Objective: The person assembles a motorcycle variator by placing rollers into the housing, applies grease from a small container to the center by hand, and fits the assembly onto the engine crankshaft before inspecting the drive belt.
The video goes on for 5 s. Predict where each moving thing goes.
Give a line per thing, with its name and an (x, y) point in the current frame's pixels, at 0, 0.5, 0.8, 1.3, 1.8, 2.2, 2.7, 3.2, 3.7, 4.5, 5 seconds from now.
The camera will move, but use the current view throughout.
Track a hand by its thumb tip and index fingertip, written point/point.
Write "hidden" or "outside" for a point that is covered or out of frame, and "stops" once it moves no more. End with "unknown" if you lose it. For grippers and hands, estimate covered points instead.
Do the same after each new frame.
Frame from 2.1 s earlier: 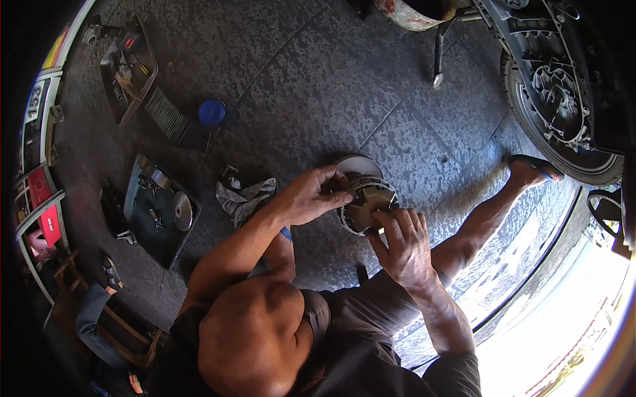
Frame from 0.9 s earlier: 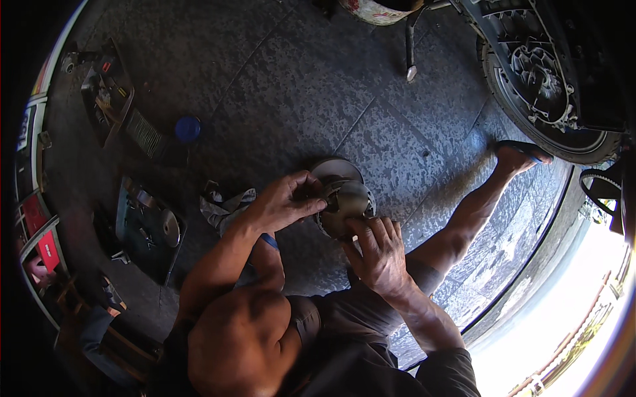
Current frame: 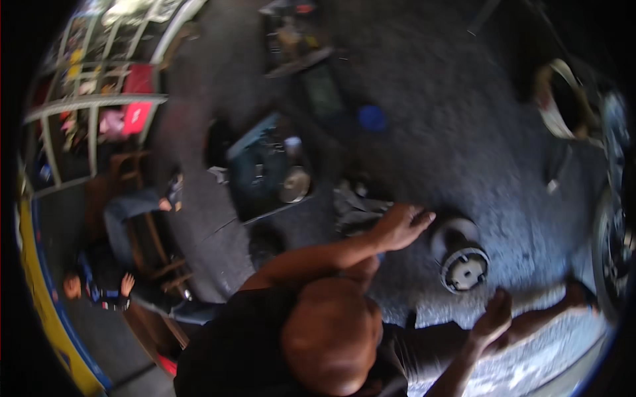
grey cloth rag: (358, 209) (361, 206) (414, 232) (422, 259) (421, 260) (390, 210) (395, 220) (396, 232) (400, 206) (366, 197) (343, 204)
small metal bushing sleeve: hidden (249, 176) (249, 176) (249, 176) (247, 171) (359, 230) hidden hidden hidden hidden hidden
left hand: (427, 220)/(420, 217) (368, 215)/(364, 206) (394, 247)/(398, 228) (269, 165)/(257, 175) (262, 166)/(256, 171) (370, 200)/(376, 196) (404, 235)/(415, 232) (396, 237)/(396, 218) (393, 230)/(390, 217) (356, 173)/(372, 186) (327, 188)/(341, 189)
right hand: (501, 293)/(496, 291) (510, 292)/(500, 293) (439, 235)/(420, 217) (449, 255)/(435, 233) (452, 258)/(441, 234) (393, 227)/(407, 199) (393, 230)/(405, 219) (405, 208)/(399, 213) (428, 204)/(409, 198) (362, 187)/(370, 185) (334, 214)/(334, 192)

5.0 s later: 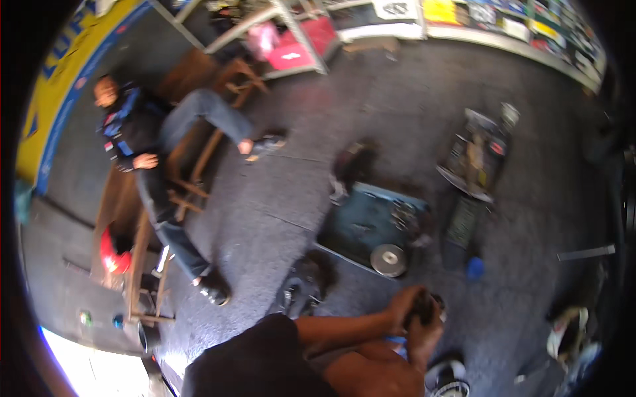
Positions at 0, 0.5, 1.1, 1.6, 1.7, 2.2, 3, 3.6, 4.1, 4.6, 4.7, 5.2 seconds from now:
grey cloth rag: (423, 308) (393, 265) (398, 260) stops
small metal bushing sleeve: hidden (377, 248) (425, 309) (433, 356) (438, 357) hidden hidden hidden (450, 356) stops
small grease jar: (474, 269) (474, 269) (474, 269) (474, 270) (474, 288) (454, 324) (450, 308) (456, 311) stops
blue jar lid: (475, 268) (475, 268) (475, 268) (475, 268) (475, 285) (456, 324) (477, 326) (491, 302) stops
left hand: (422, 289)/(428, 296) (390, 248)/(388, 242) (437, 307)/(447, 288) (473, 283)/(480, 256) (469, 298)/(480, 267) (440, 335)/(471, 304) (451, 287)/(457, 312) (456, 290)/(464, 311) stops
right hand: (419, 312)/(431, 298) (413, 313)/(421, 306) (444, 306)/(431, 302) (450, 339)/(446, 337) (457, 337)/(452, 335) (449, 329)/(470, 321) (469, 339)/(494, 326) (447, 341)/(466, 319) (457, 338)/(463, 322) (447, 338)/(456, 324) (447, 337)/(454, 324) (459, 338)/(460, 323)

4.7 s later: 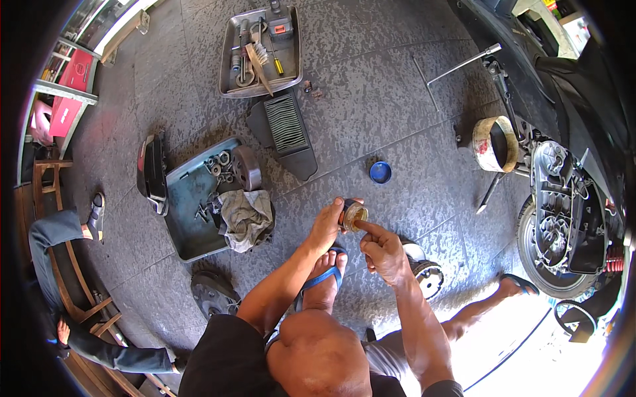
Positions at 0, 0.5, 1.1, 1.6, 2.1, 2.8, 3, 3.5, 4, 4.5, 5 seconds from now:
round metal variator pulley: (428, 280) (428, 280) (428, 280) (428, 280) (425, 279) (526, 347) (519, 357) (515, 352) (523, 364) (518, 352) (527, 349)
small metal bushing sleeve: (384, 257) (384, 255) (386, 265) (468, 263) (436, 311) (473, 388) (471, 391) (466, 389) outside (469, 368) (463, 340)
small grease jar: (353, 215) (351, 213) (354, 191) (354, 191) (354, 191) hidden hidden hidden hidden hidden hidden
left hand: (338, 197)/(362, 204) (335, 194)/(359, 202) (316, 186)/(316, 187) (377, 251)/(372, 241) (412, 289)/(438, 263) (549, 347)/(528, 325) (540, 353)/(523, 340) (527, 358)/(515, 331) (514, 384)/(527, 340) (533, 358)/(521, 331) (554, 347)/(538, 329)
right hand: (364, 245)/(359, 224) (376, 236)/(365, 219) (385, 244)/(380, 228) (483, 251)/(488, 229) (453, 303)/(455, 289) (486, 383)/(511, 354) (484, 386)/(509, 358) (483, 385)/(507, 352) outside/(512, 369) (479, 362)/(512, 350) (480, 337)/(480, 330)

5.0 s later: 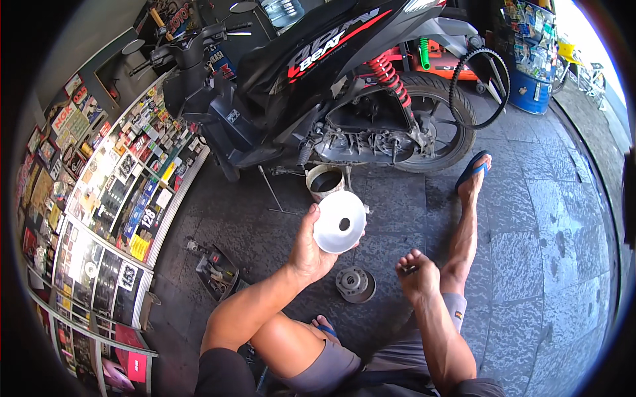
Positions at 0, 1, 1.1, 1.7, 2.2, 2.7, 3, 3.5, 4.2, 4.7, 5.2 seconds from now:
round metal variator pulley: (339, 222) (346, 229) (349, 229) (355, 234) (354, 239) (363, 241) (358, 238) (348, 247) (307, 231) (312, 240) (323, 204)
small metal bushing sleeve: (409, 268) (398, 236) (396, 235) (387, 218) (375, 238) (379, 246) (372, 243) (372, 251) (325, 234) (317, 256) (328, 221)
left hand: (313, 202)/(350, 204) (316, 208)/(356, 206) (318, 209)/(356, 206) (329, 212)/(368, 213) (343, 219)/(362, 224) (348, 223)/(358, 239) (350, 219)/(352, 237) (358, 232)/(350, 238) (308, 214)/(311, 223) (306, 241)/(307, 252) (314, 209)/(317, 221)
right hand: (414, 250)/(413, 247) (387, 226)/(422, 204) (382, 223)/(421, 202) (381, 221)/(404, 182) (364, 242)/(393, 206) (365, 250)/(399, 213) (368, 249)/(386, 213) (369, 258)/(399, 224) (347, 182)/(354, 165) (346, 164)/(340, 147) (342, 165)/(341, 159)

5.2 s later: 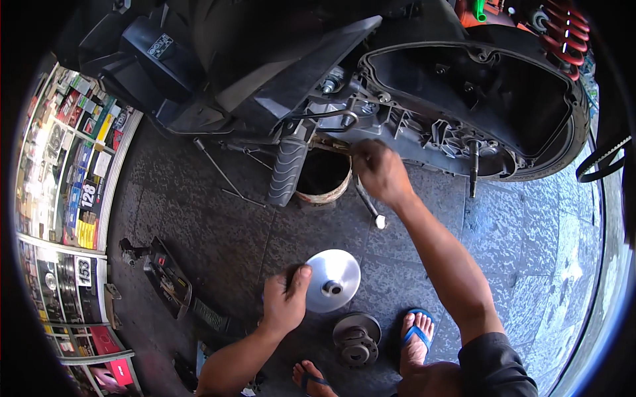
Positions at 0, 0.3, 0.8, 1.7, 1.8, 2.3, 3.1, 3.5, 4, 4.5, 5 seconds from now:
round metal variator pulley: (330, 281) (343, 242) (340, 239) (344, 127) (343, 128) (330, 120) (345, 115) stops
small metal bushing sleeve: (333, 289) (346, 248) (343, 245) hidden hidden hidden hidden hidden hidden hidden hidden
black toothed drive belt: (606, 159) (606, 159) (606, 159) (606, 159) (606, 159) (606, 159) (606, 159) (606, 238) (524, 256) (421, 325) (482, 290)
left hand: (307, 267)/(310, 280) (315, 228)/(323, 245) (313, 223)/(322, 237) (336, 137)/(347, 148) (338, 136)/(349, 148) (347, 110)/(355, 124) (374, 256)/(368, 268) (469, 304)/(475, 277) (491, 171)/(483, 194) outside (468, 322)/(431, 246)
right hand: (360, 158)/(358, 142) (365, 159)/(359, 143) (356, 171)/(338, 185) (384, 112)/(368, 116) (385, 112)/(370, 114) (416, 190)/(400, 173) (598, 136)/(602, 141) (598, 256)/(590, 255) (551, 256)/(556, 244) (410, 287)/(413, 246) (560, 306)/(537, 250)

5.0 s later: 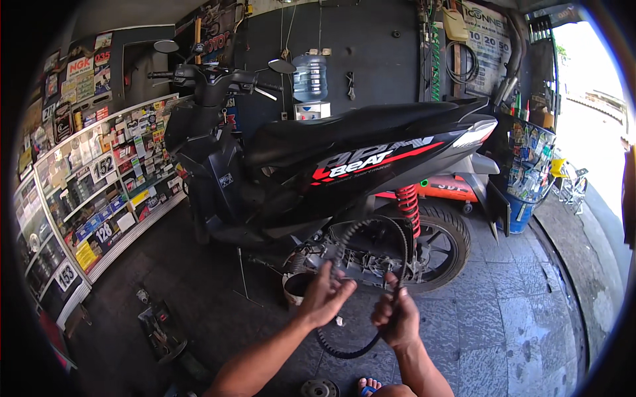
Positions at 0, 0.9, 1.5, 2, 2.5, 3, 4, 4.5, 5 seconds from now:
black toothed drive belt: (362, 286) (353, 319) (349, 327) (345, 327) (345, 325) (346, 329) (353, 295) (348, 261) (350, 263)
left hand: (351, 283)/(339, 269) (353, 297)/(356, 301) (342, 298)/(344, 305) (329, 294)/(338, 307) (328, 293)/(337, 303) (327, 297)/(337, 307) (277, 293)/(283, 309) unknown
right hand: (406, 289)/(388, 275) (365, 313)/(366, 303) (365, 314)/(362, 310) (365, 311)/(358, 311) (370, 313)/(362, 311) (371, 313)/(362, 317) (365, 290)/(363, 300) (355, 256)/(352, 267) (359, 249)/(353, 257)

